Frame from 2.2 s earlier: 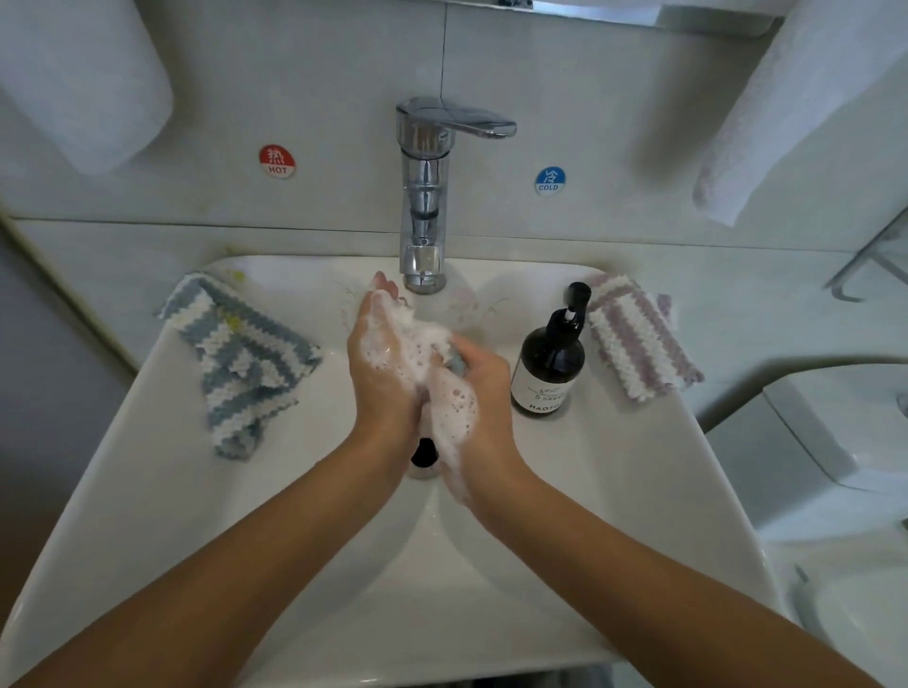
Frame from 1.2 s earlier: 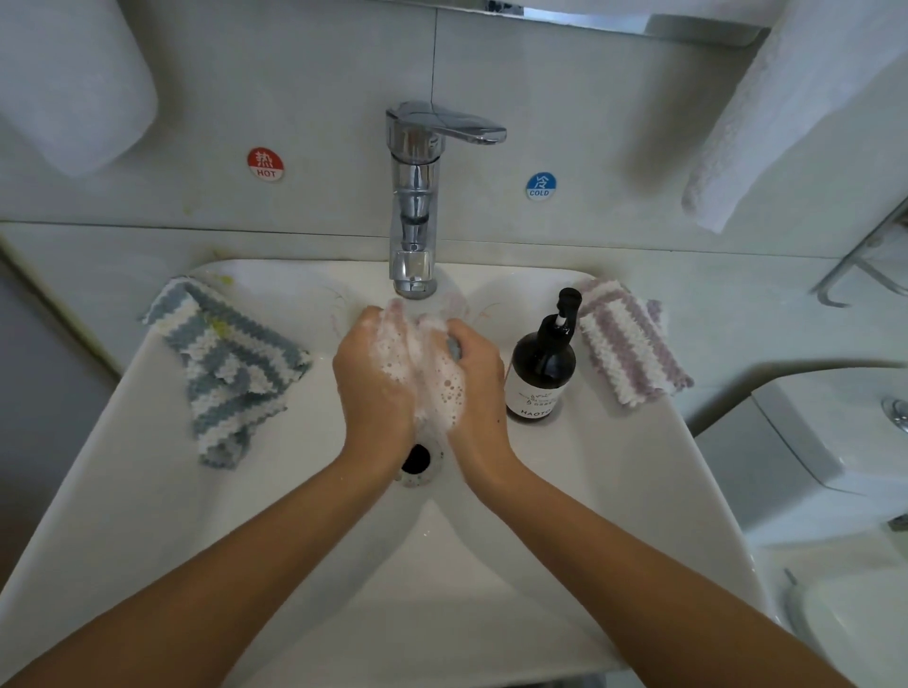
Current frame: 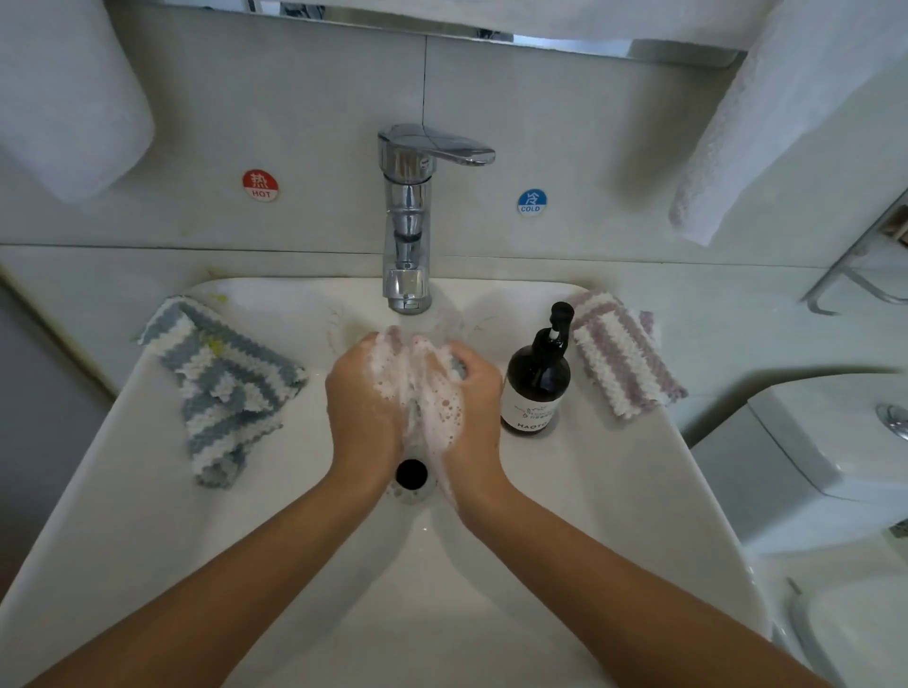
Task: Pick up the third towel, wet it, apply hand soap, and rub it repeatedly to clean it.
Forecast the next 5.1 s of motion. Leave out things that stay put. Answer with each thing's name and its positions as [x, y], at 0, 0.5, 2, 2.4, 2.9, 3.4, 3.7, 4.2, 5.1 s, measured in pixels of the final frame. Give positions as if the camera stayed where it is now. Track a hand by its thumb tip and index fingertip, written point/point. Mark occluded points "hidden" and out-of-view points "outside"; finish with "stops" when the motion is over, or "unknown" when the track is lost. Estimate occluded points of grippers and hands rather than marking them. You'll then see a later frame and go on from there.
soapy blue-gray and white striped towel: [417, 369] [423, 372] [417, 384] [421, 373] [450, 381] [428, 376] [443, 370] [422, 374] [448, 380]
left hand: [398, 340]/[412, 369] [402, 351]/[416, 374] [395, 342]/[397, 368] [396, 346]/[407, 365] [449, 380]/[444, 377] [401, 333]/[409, 359] [426, 361]/[425, 360] [398, 348]/[402, 355] [433, 377]/[433, 393]
right hand: [421, 349]/[430, 382] [430, 346]/[433, 349] [425, 366]/[433, 389] [427, 364]/[426, 385] [454, 343]/[467, 364] [434, 372]/[432, 388] [439, 366]/[443, 376] [428, 370]/[420, 384] [436, 358]/[433, 364]

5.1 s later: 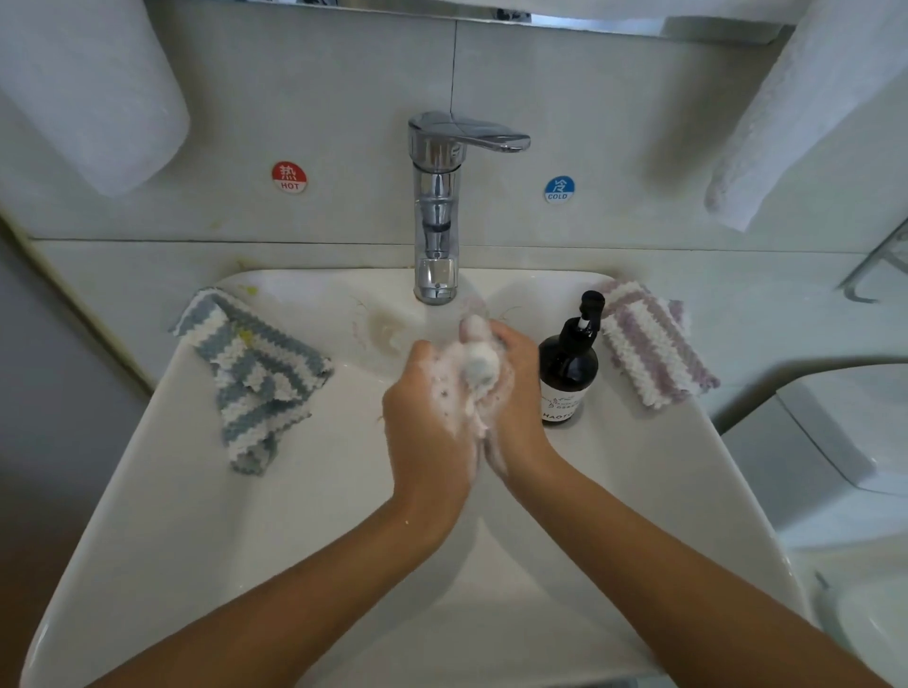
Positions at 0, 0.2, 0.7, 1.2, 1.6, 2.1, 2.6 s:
soapy blue-gray and white striped towel: [478, 369] [446, 365] [449, 367] [452, 357] [445, 364] [481, 353] [427, 349]
left hand: [464, 365]/[464, 381] [420, 339]/[426, 363] [422, 350]/[432, 374] [424, 314]/[420, 350] [418, 310]/[410, 351] [465, 339]/[456, 325] [390, 325]/[404, 327]
right hand: [464, 347]/[463, 353] [443, 372]/[448, 384] [439, 369]/[440, 386] [447, 344]/[455, 380] [431, 374]/[466, 372] [507, 358]/[487, 336] [443, 362]/[432, 353]

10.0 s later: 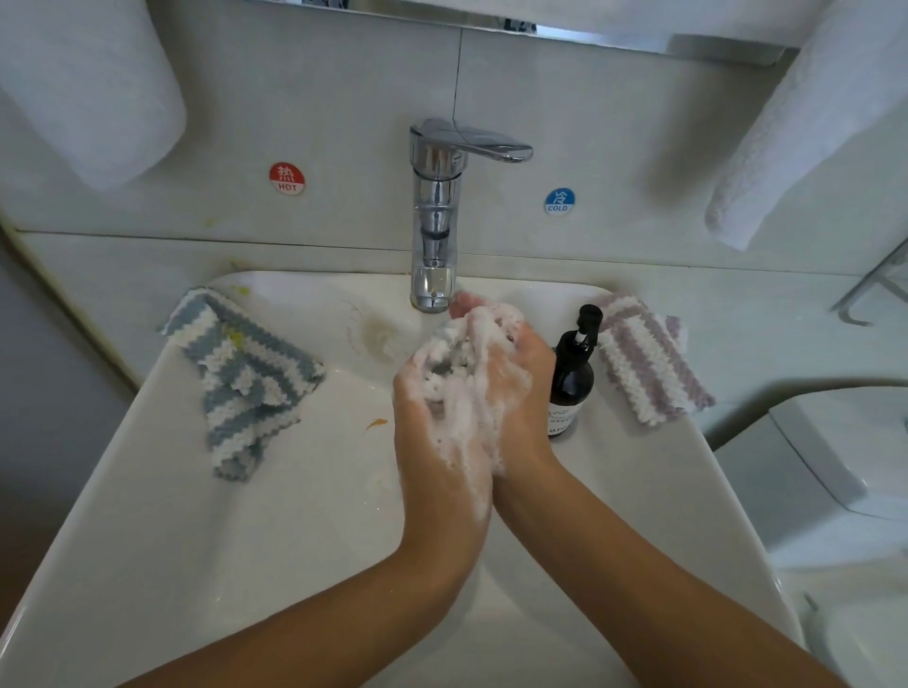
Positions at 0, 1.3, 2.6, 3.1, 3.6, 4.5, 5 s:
soapy blue-gray and white striped towel: [457, 359] [435, 372] [467, 367] [444, 372] [459, 374] [431, 376] [443, 359]
left hand: [442, 361]/[450, 342] [409, 327]/[408, 360] unknown
right hand: [466, 323]/[508, 349] [445, 350]/[457, 370] [472, 326]/[458, 343] [457, 350]/[443, 360] [466, 352]/[454, 362] [438, 355]/[427, 370] [442, 354]/[448, 339]

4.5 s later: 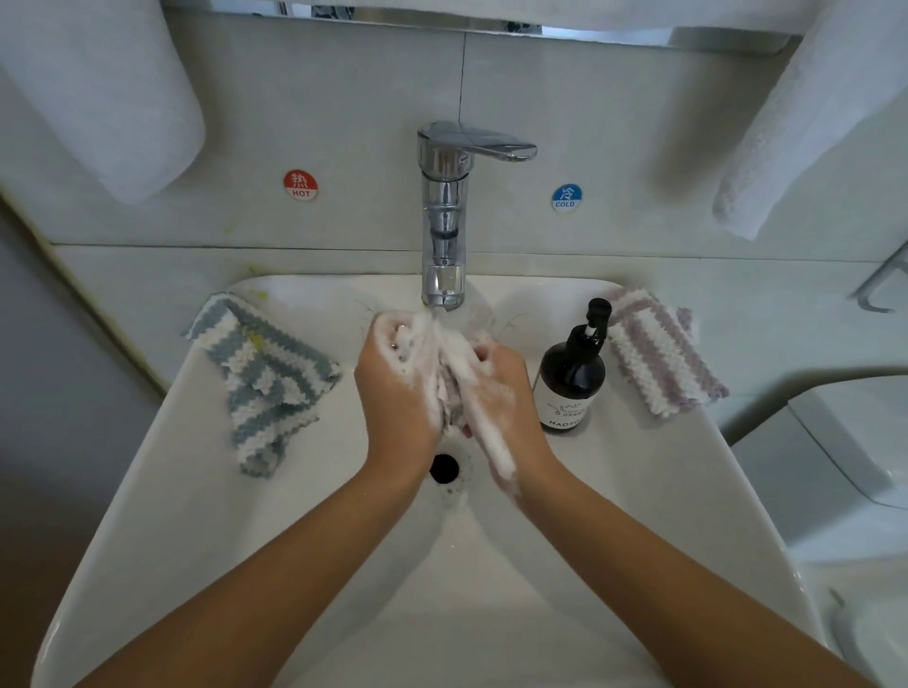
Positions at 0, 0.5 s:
soapy blue-gray and white striped towel: [444, 372] [455, 355]
left hand: [429, 308]/[427, 338] [439, 315]/[448, 326]
right hand: [451, 352]/[440, 366] [454, 351]/[460, 336]

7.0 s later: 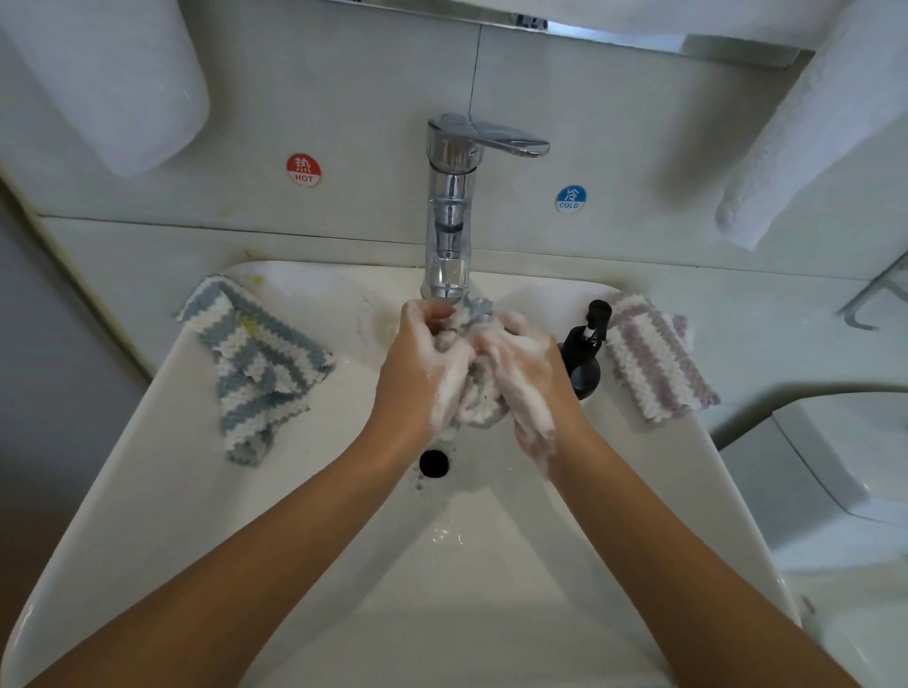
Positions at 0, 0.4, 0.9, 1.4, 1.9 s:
soapy blue-gray and white striped towel: [475, 363] [467, 360] [455, 356] [443, 352] [501, 344]

